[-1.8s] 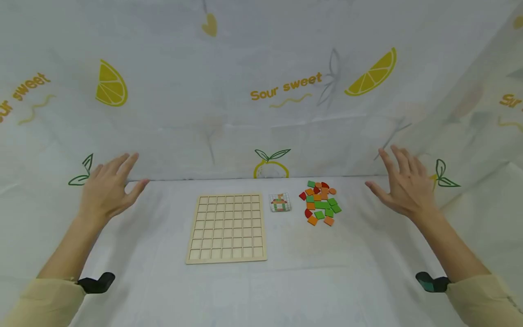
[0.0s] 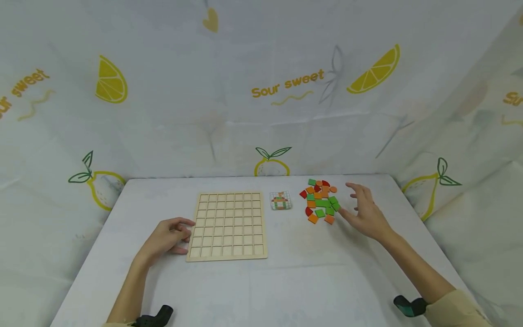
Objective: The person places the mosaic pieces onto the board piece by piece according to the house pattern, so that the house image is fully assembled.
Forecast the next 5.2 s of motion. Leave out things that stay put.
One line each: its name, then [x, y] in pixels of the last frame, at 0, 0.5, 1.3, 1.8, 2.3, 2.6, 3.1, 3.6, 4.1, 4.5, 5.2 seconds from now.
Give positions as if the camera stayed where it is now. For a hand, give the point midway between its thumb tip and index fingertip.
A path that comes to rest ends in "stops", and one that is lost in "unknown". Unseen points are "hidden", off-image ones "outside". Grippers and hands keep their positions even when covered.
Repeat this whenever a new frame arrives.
green square tile: [330, 211] [330, 211] [330, 211] [330, 211] [330, 211] [330, 211] [330, 211] [330, 209] [329, 206] [314, 207] [297, 210]
right hand: [350, 198] [348, 198] [342, 206] [340, 211] [340, 213] [340, 214] [340, 215] [341, 213] [338, 209] [324, 210] [306, 215]

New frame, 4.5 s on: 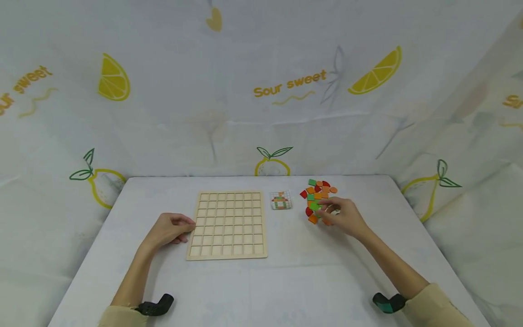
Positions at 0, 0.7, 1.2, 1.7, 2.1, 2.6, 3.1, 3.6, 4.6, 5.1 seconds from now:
green square tile: [315, 207] [297, 210] [283, 214] [274, 215] [258, 218] [228, 223] [211, 226] stops
right hand: [324, 210] [306, 215] [291, 217] [282, 219] [266, 222] [236, 226] [218, 229] [215, 230] [227, 222] [277, 199]

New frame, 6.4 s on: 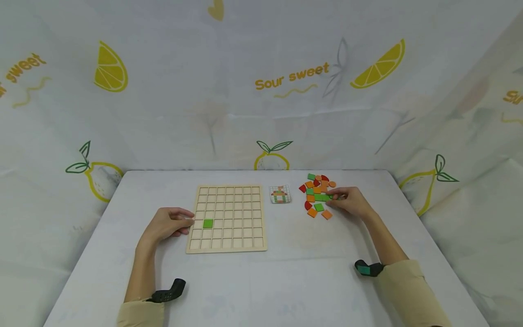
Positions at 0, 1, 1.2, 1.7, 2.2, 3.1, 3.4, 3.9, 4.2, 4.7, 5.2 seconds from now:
green square tile: [325, 197] [326, 196] [323, 194] [303, 192] [275, 198] [224, 216] [214, 225] [208, 233] stops
right hand: [335, 199] [335, 199] [331, 197] [309, 197] [283, 202] [231, 220] [219, 229] [213, 237] stops

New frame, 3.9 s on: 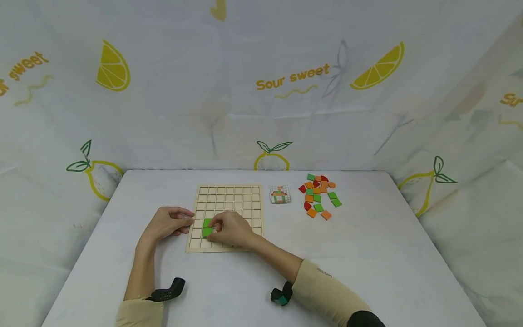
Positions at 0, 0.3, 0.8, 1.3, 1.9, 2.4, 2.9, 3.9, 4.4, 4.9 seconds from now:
right hand: [213, 236] [213, 237] [212, 236] [214, 236] [254, 198] [311, 190] [325, 196] stops

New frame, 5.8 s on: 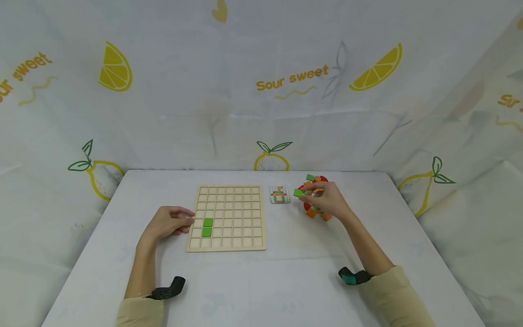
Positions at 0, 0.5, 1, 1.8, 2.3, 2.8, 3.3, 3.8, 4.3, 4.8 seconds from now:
green square tile: [299, 193] [260, 203] [222, 225] [204, 243] stops
right hand: [308, 197] [268, 208] [231, 228] [212, 247] [213, 246] [215, 245] [231, 228] [280, 210] [324, 212] [334, 217]

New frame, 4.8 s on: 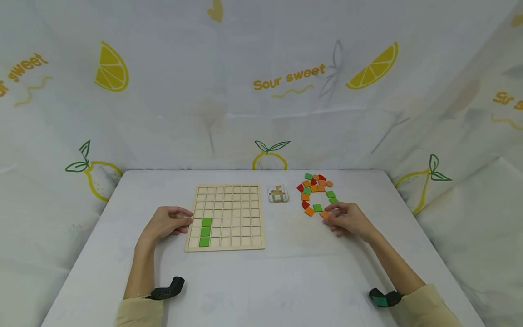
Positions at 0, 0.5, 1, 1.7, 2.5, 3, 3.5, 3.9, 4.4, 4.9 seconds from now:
orange square tile: [324, 214] [325, 215] [324, 215] [324, 215] [308, 208] [279, 210] [242, 221] [217, 236] [214, 241] [214, 241]
right hand: [332, 216] [331, 216] [332, 217] [332, 217] [315, 212] [286, 215] [248, 225] [224, 239] [221, 244] [221, 245]

